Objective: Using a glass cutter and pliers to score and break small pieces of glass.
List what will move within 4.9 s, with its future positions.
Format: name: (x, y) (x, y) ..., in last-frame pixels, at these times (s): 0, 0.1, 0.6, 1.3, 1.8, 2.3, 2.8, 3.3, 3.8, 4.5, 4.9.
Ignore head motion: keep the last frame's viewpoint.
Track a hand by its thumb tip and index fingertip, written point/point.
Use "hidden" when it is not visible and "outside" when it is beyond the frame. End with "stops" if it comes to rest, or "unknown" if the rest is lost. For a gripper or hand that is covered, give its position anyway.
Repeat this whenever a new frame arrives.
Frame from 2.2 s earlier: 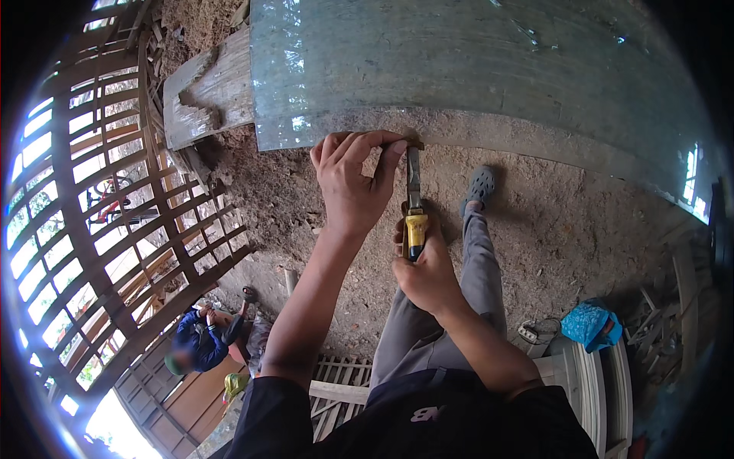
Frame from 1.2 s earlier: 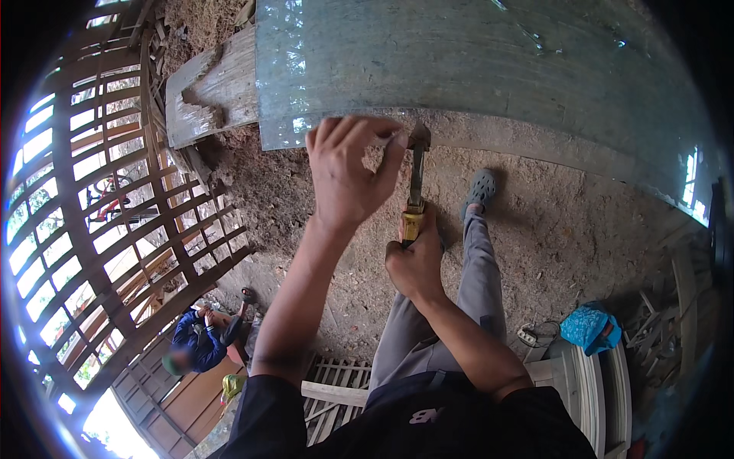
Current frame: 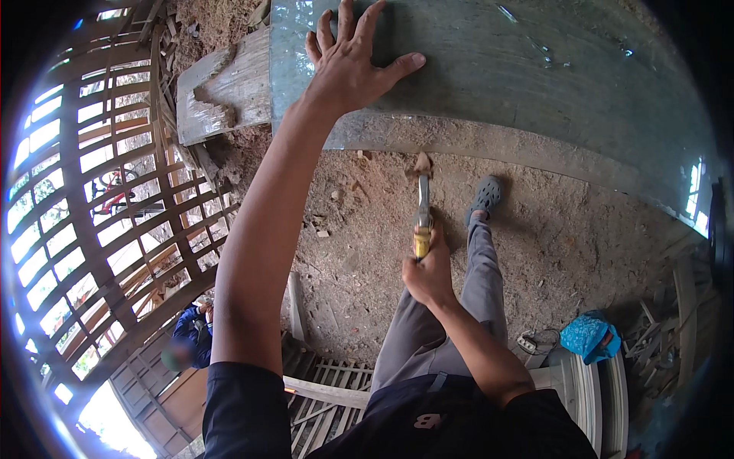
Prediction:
yellow-handled pliers: (423, 227) (424, 252) (501, 180) (504, 211) (447, 273) (425, 231) (414, 216) (408, 217) (411, 213) (461, 263) (472, 208)
small brown scrap of padding: (421, 166) (415, 188) (502, 92) (491, 59) (404, 170) (405, 148) (410, 142) (412, 140) (412, 142) (455, 182) (481, 120)
left hand: (419, 62)/(373, 3) (415, 63)/(372, 7) (492, 105)/(475, 66) (486, 53)/(465, 44) (393, 178)/(387, 165) (394, 154)/(387, 143) (397, 152)/(390, 142) (397, 152)/(387, 139) (422, 75)/(390, 12) (421, 152)/(408, 116) (463, 136)/(458, 114)
right hand: (415, 257)/(420, 228) (424, 286)/(425, 256) (470, 222)/(484, 191) (504, 281)/(484, 211) (458, 324)/(434, 282) (415, 270)/(413, 223) (401, 252)/(405, 217) (392, 246)/(401, 223) (396, 241)/(401, 218) (440, 302)/(445, 268) (453, 256)/(465, 216)

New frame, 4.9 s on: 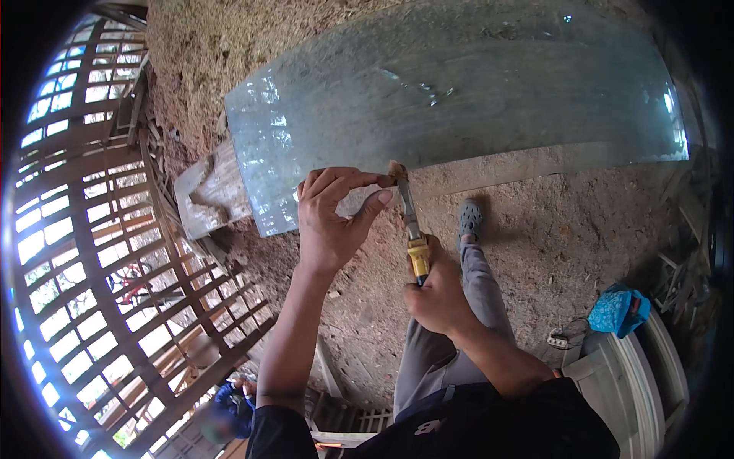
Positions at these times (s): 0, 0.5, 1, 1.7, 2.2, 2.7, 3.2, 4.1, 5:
yellow-handled pliers: (416, 242) (430, 207) (414, 303) (376, 263) (372, 260) (366, 258) stops
small brown scrap of padding: (396, 172) (391, 109) (358, 249) (348, 212) (349, 205) stops
left hand: (381, 193)/(371, 178) (382, 110)/(370, 110) (349, 258)/(343, 251) (338, 223)/(331, 218) stops
right hand: (412, 285)/(412, 250) (434, 259)/(408, 226) (427, 338)/(401, 310) (378, 297)/(368, 272) (370, 296)/(364, 268) (362, 286)/(364, 259) (360, 290)/(364, 259) (356, 289)/(358, 263) (355, 289)/(358, 261)

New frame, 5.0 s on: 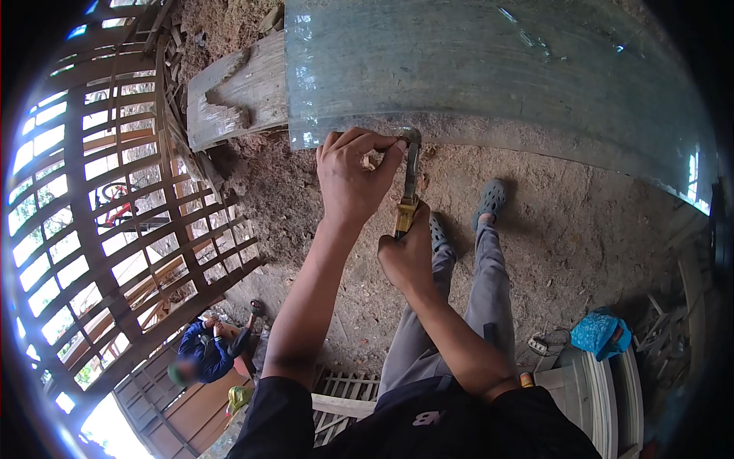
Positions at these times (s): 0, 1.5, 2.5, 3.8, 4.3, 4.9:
yellow-handled pliers: (406, 205) (404, 192) (474, 174) (437, 246) (412, 212) (404, 211)
small brown scrap of padding: (409, 137) (396, 133) (472, 99) (400, 157) (404, 143) (400, 141)
left hand: (395, 146)/(388, 142) (398, 100)/(372, 51) (469, 113)/(458, 89) (390, 166)/(381, 158) (391, 149)/(382, 141) (392, 146)/(383, 140)
right hand: (390, 238)/(401, 206) (400, 224)/(403, 199) (449, 216)/(459, 189) (440, 294)/(419, 261) (402, 249)/(403, 214) (394, 247)/(395, 217)

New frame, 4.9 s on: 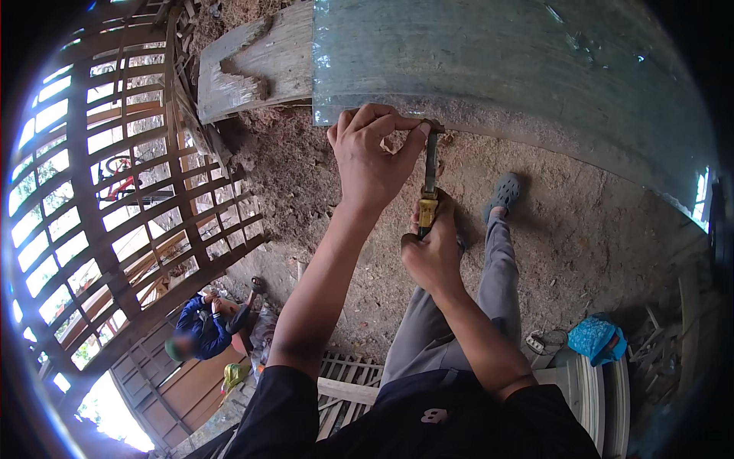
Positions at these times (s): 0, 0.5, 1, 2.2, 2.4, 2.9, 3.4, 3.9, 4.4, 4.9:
yellow-handled pliers: (428, 200) (425, 192) (420, 191) (411, 186) (416, 220) (499, 176) (558, 139) (476, 254) (430, 211) (421, 194)
small brown scrap of padding: (431, 126) (433, 122) (432, 121) (404, 123) (407, 160) (518, 99) (564, 64) (425, 155) (412, 131) (407, 125)
left hand: (423, 130)/(414, 123) (422, 130)/(412, 122) (420, 129)/(408, 121) (416, 86)/(384, 29) (410, 74)/(378, 23) (518, 115)/(506, 97) (562, 63)/(544, 50) (412, 157)/(403, 147) (405, 138)/(395, 131) (397, 130)/(387, 128)
right hand: (413, 236)/(418, 205) (405, 231)/(413, 199) (397, 225)/(411, 194) (405, 207)/(411, 183) (415, 254)/(415, 229) (473, 222)/(484, 182) (541, 179)/(529, 129) (470, 306)/(452, 264) (421, 251)/(416, 215) (408, 237)/(408, 202)

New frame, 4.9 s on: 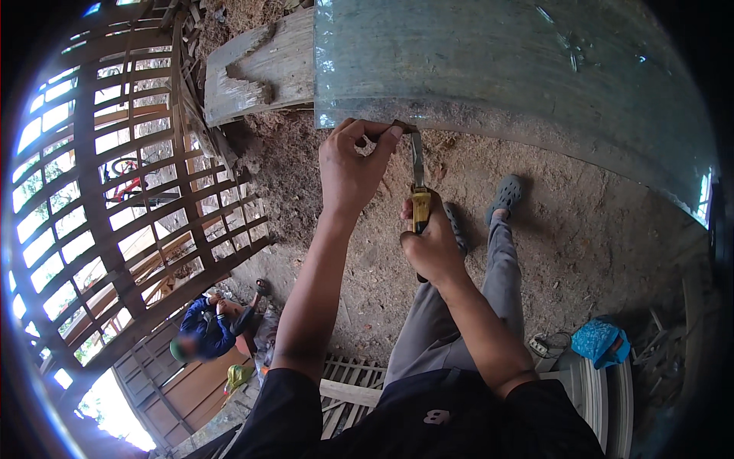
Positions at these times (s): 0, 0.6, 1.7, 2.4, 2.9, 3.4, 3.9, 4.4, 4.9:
yellow-handled pliers: (420, 194) (413, 192) (407, 189) (406, 186) (406, 185) stops
left hand: (395, 132)/(386, 130) (399, 132)/(387, 129) (386, 95)/(372, 76) (384, 89)/(368, 55) stops
right hand: (408, 236)/(407, 202) (399, 234)/(399, 202) (393, 219)/(401, 192) (388, 220)/(398, 190) (392, 222)/(398, 192) (397, 212)/(403, 184) (392, 212)/(399, 181) (392, 215)/(400, 185) (393, 208)/(399, 181)

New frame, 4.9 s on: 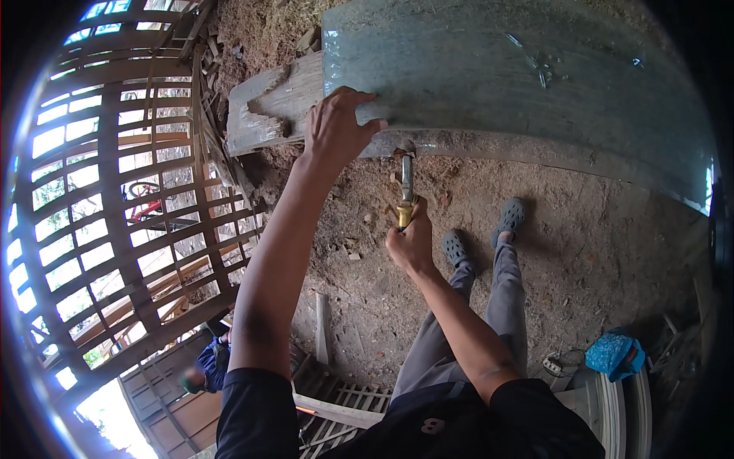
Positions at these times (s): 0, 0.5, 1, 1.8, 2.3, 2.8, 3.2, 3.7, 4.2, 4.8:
yellow-handled pliers: (406, 204) (431, 247) (475, 217) (533, 136) (501, 248) (492, 247) (505, 247) (523, 250) (454, 242) (426, 215)
small brown scrap of padding: (403, 153) (420, 193) (473, 147) (533, 69) (444, 147) (451, 152) (456, 123) (462, 89) (432, 170) (411, 157)
left hand: (382, 124)/(371, 97) (383, 125)/(372, 99) (469, 164)/(455, 140) (531, 65)/(524, 59) (427, 146)/(422, 147) (437, 168)/(435, 165) (516, 54)/(520, 51) (444, 94)/(442, 89) (417, 175)/(412, 172) (399, 161)/(395, 159)
right hand: (398, 230)/(402, 205) (424, 277)/(427, 252) (464, 256)/(471, 221) (519, 171)/(508, 141) (506, 303)/(482, 251) (496, 306)/(475, 246) (501, 302)/(486, 247) (518, 299)/(508, 238) (451, 282)/(440, 250) (417, 251)/(413, 223)

